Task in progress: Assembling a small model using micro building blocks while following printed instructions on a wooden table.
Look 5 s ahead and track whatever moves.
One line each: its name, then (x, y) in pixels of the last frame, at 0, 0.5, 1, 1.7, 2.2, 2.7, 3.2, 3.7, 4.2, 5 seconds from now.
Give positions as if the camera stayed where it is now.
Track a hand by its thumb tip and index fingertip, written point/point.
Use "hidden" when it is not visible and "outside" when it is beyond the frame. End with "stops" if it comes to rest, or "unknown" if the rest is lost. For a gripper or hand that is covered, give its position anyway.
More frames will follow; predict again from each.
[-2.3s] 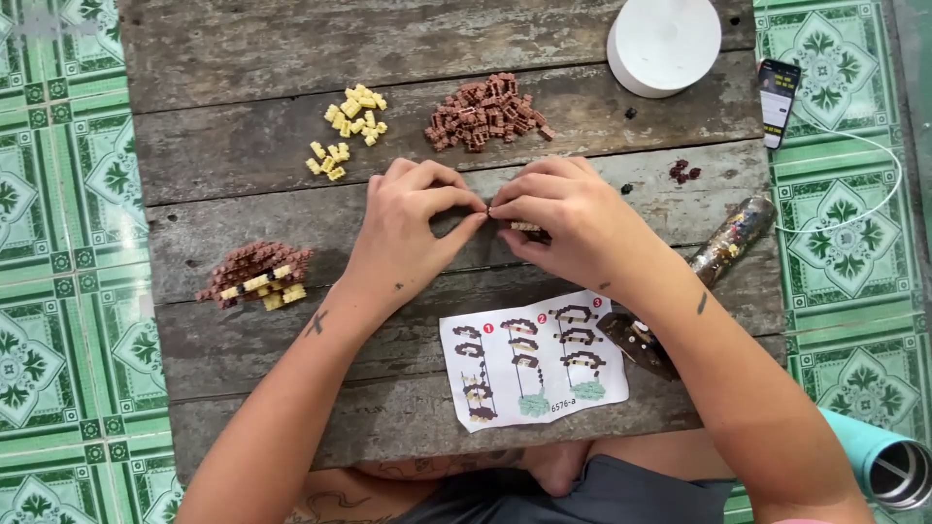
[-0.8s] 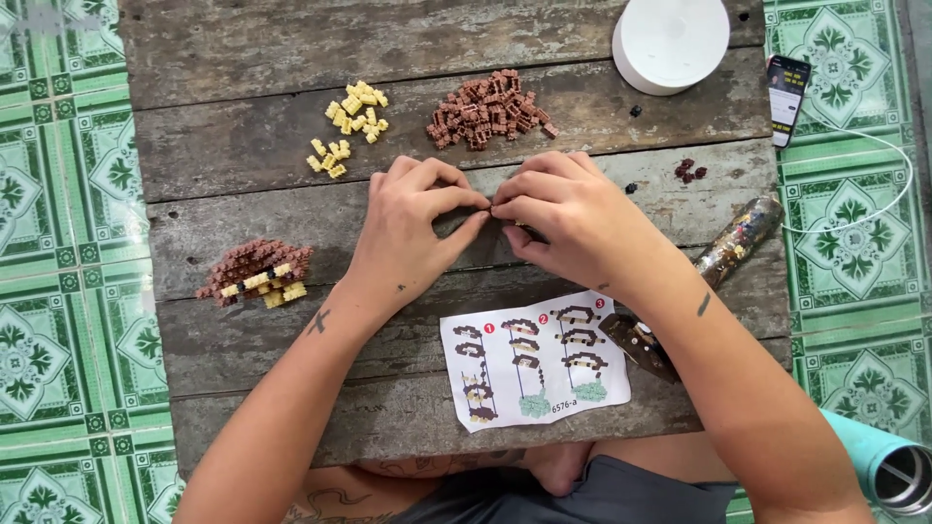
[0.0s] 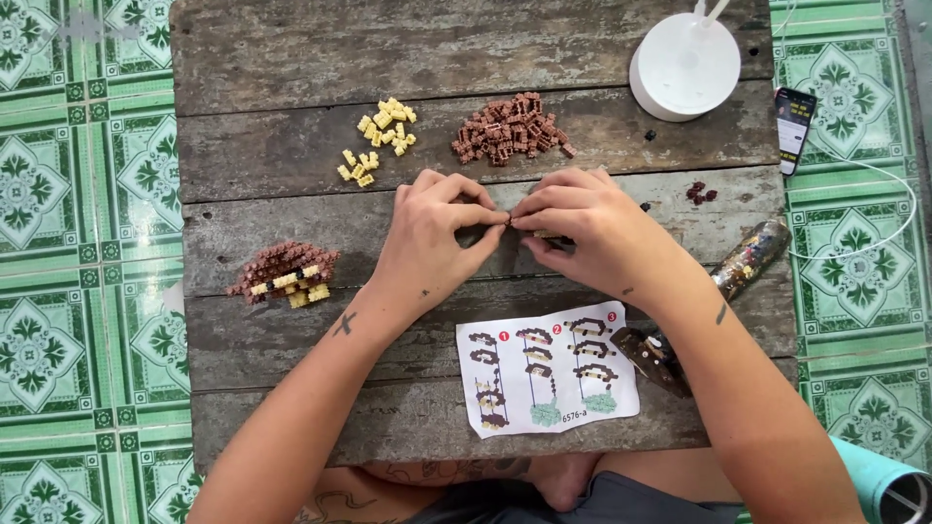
brown and yellow block ring: (539, 233) (532, 218) (590, 97) (590, 86) stops
layered brown and yellow block model: (285, 274) (285, 274) (285, 274) (285, 274) (285, 274) (285, 274) (285, 274) (303, 274) (464, 376) (400, 339)
printed instruction sheet: (548, 370) (548, 370) (557, 370) (540, 371) (522, 373) (492, 378) (491, 389) (491, 397) stops
paint-spattered hammer: (711, 295) (711, 295) (711, 295) (700, 313) (693, 320) (648, 313) (647, 319) (643, 317) (644, 315) (648, 323)
left hand: (496, 227)/(501, 224) (495, 227)/(499, 222) (557, 423)/(557, 360) (523, 405)/(531, 352) (498, 402)/(514, 352) (468, 405)/(482, 355) (472, 412)/(469, 364) (325, 298)/(276, 244) (475, 394)/(467, 342) (403, 361)/(381, 315)
right hand: (529, 233)/(521, 227) (542, 241)/(528, 229) (582, 115)/(573, 81) (648, 396)/(622, 336) (612, 376)/(622, 317) (567, 370)/(572, 317) (561, 375)/(570, 319) (563, 374)/(558, 312) (573, 378)/(561, 310) (579, 384)/(567, 321)

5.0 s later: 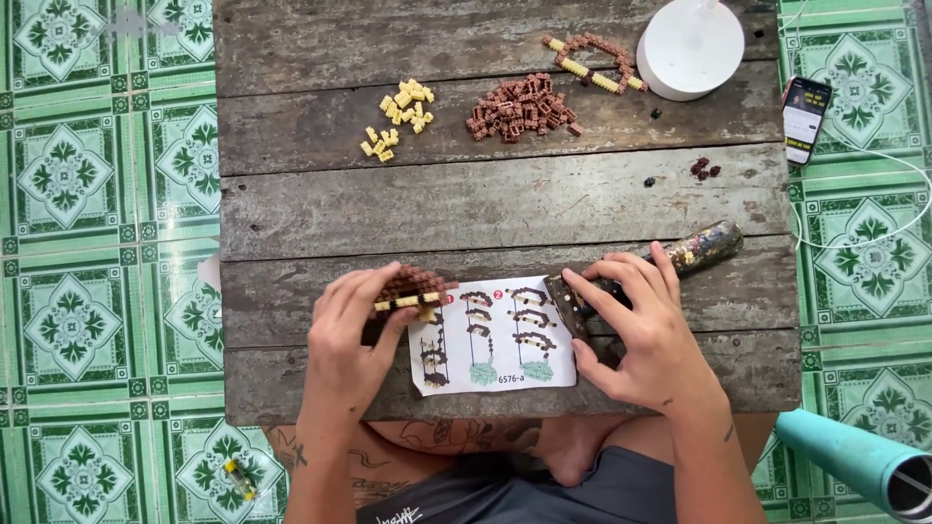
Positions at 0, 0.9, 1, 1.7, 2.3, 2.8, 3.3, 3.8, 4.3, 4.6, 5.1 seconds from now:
layered brown and yellow block model: (409, 294) (333, 277) (333, 277) (337, 277) (281, 204) stops
paint-spattered hammer: (644, 278) (644, 286) (645, 287) (636, 292) (624, 289) stops
yellow and black block strip: hidden hidden hidden hidden hidden hidden (458, 174) (489, 200) stops
tiny black block: (655, 112) (655, 112) (655, 112) (655, 112) (655, 112) (656, 97) (563, 157) (533, 179) (511, 185) (500, 189) (495, 189)
left hand: (412, 313)/(392, 268) (486, 368)/(499, 342) (485, 367)/(498, 340) (368, 309)/(362, 253) (382, 177)/(395, 151) (401, 116)/(405, 121) (442, 192)/(444, 180) (480, 205)/(479, 198) (482, 198)/(482, 192) stops
right hand: (577, 337)/(566, 276) (563, 330)/(561, 284) (564, 335)/(563, 288) (556, 344)/(551, 298) (695, 146)/(693, 131) (667, 115)/(662, 103) (574, 169)/(566, 159) (547, 190)/(552, 193) (523, 197)/(525, 201) (514, 198)/(513, 200) (509, 198)/(508, 197)

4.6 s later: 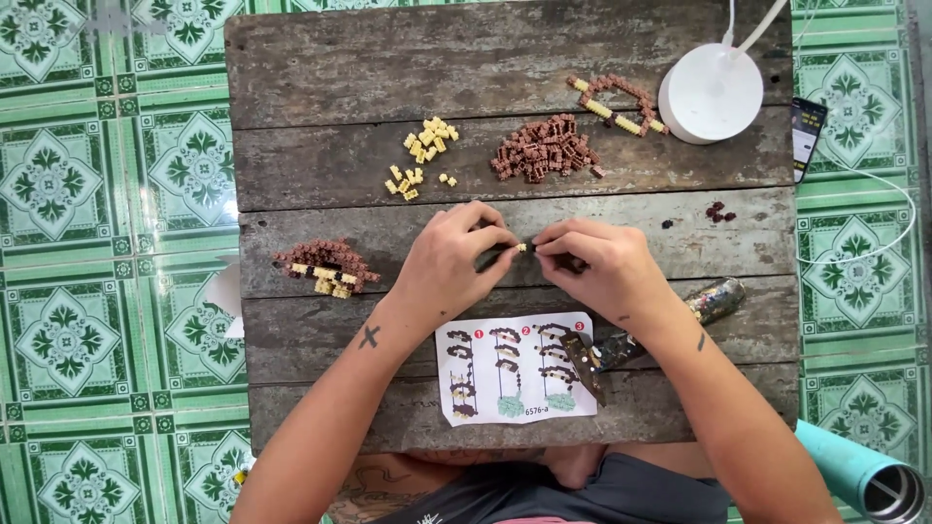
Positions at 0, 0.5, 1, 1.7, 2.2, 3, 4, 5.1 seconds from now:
yellow and black block strip: (521, 247) (522, 247) (518, 247) (504, 256) (505, 255) (504, 246) stops
left hand: (511, 249)/(511, 245) (512, 247)/(512, 243) (511, 251)/(510, 248) (501, 261)/(495, 258) (499, 257)/(492, 257) stops
right hand: (543, 250)/(543, 255) (538, 249)/(537, 250) (530, 258)/(532, 259) (463, 184)/(471, 186) (464, 189)/(462, 191) (542, 245)/(539, 247) (528, 247)/(532, 250) (532, 246)/(531, 247)

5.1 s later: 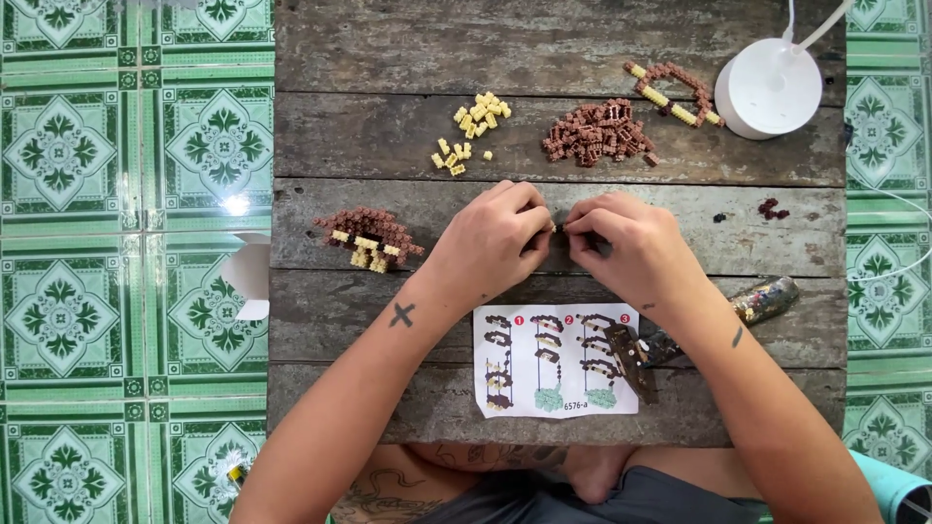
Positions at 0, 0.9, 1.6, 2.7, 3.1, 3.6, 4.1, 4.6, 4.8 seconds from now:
paint-spattered hammer: (690, 330) (696, 328) (680, 349) (659, 364) stops
small yellow block: hidden hidden hidden hidden hidden (579, 179) (590, 210) (570, 251) (568, 252)
left hand: (542, 231)/(536, 235) (560, 247)/(558, 229) (598, 293)/(601, 301) (525, 213)/(527, 217) (531, 224)/(533, 218) (546, 220)/(544, 217) (544, 221)/(545, 219) stops
right hand: (577, 233)/(578, 233) (613, 378)/(616, 325) (607, 406)/(602, 379) (568, 206)/(571, 199) (473, 154)/(472, 143) (587, 190)/(582, 182) (600, 216)/(594, 206) (594, 224)/(586, 219) (576, 254)/(578, 245)

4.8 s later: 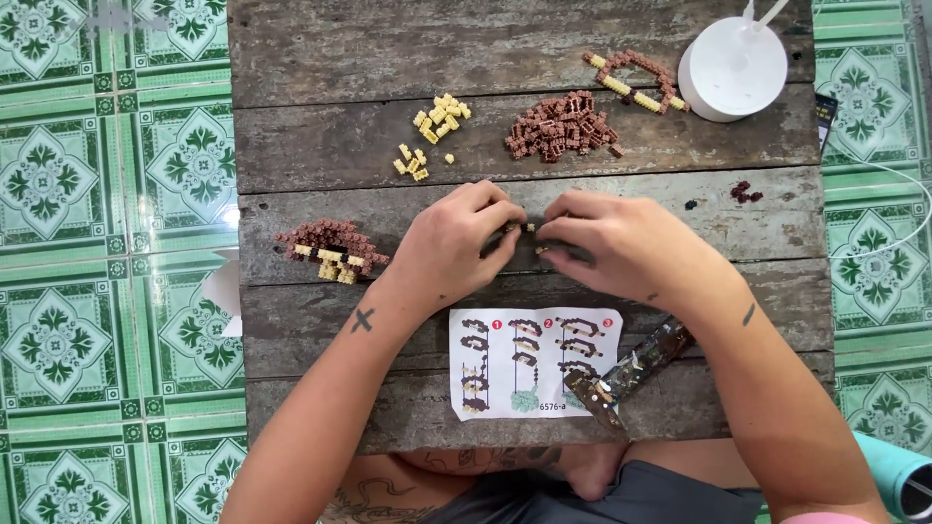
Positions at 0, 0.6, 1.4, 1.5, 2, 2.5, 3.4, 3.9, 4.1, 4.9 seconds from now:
tiny dark block: (690, 205) (690, 205) (690, 205) (690, 205) (690, 205) (690, 202) (560, 209) (550, 222) (550, 224) hidden
right hand: (548, 252)/(550, 243) (550, 231)/(552, 226) (548, 237)/(555, 236) (545, 237)/(553, 236) (553, 236)/(552, 236) (724, 203)/(713, 228) (577, 214)/(572, 214) (565, 227)/(565, 225) stops

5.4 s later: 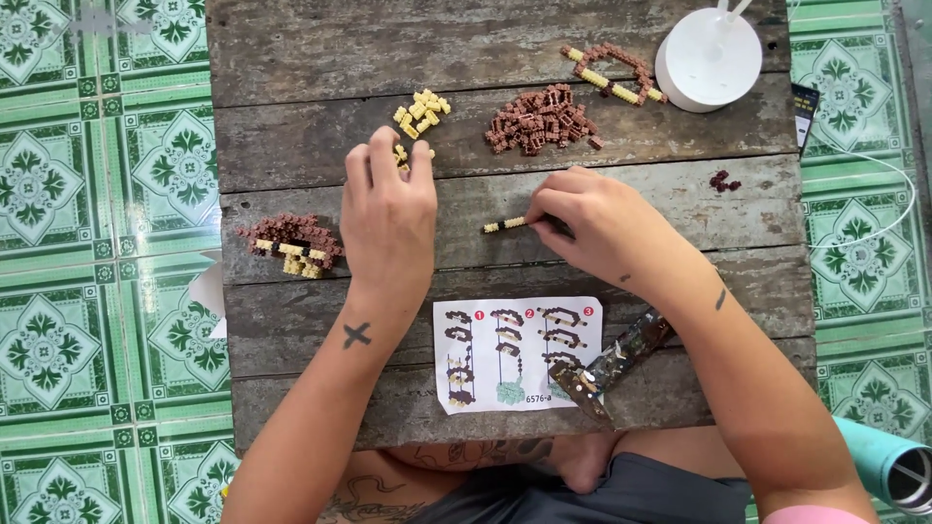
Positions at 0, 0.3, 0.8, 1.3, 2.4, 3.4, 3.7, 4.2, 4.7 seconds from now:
left hand: (389, 167)/(413, 151) (393, 176)/(403, 179) (496, 201)/(509, 196) (520, 220)/(530, 210) (506, 223)/(514, 221) (506, 228)/(513, 224) (506, 227)/(513, 225) (502, 223)/(507, 221) (475, 212)/(492, 214)
right hand: (537, 223)/(541, 223) (537, 225)/(540, 223) (522, 209)/(515, 196) (558, 203)/(558, 198) (564, 218)/(563, 218) (547, 226)/(553, 227) (543, 226)/(551, 231) (546, 226)/(551, 225) (553, 181)/(545, 174)

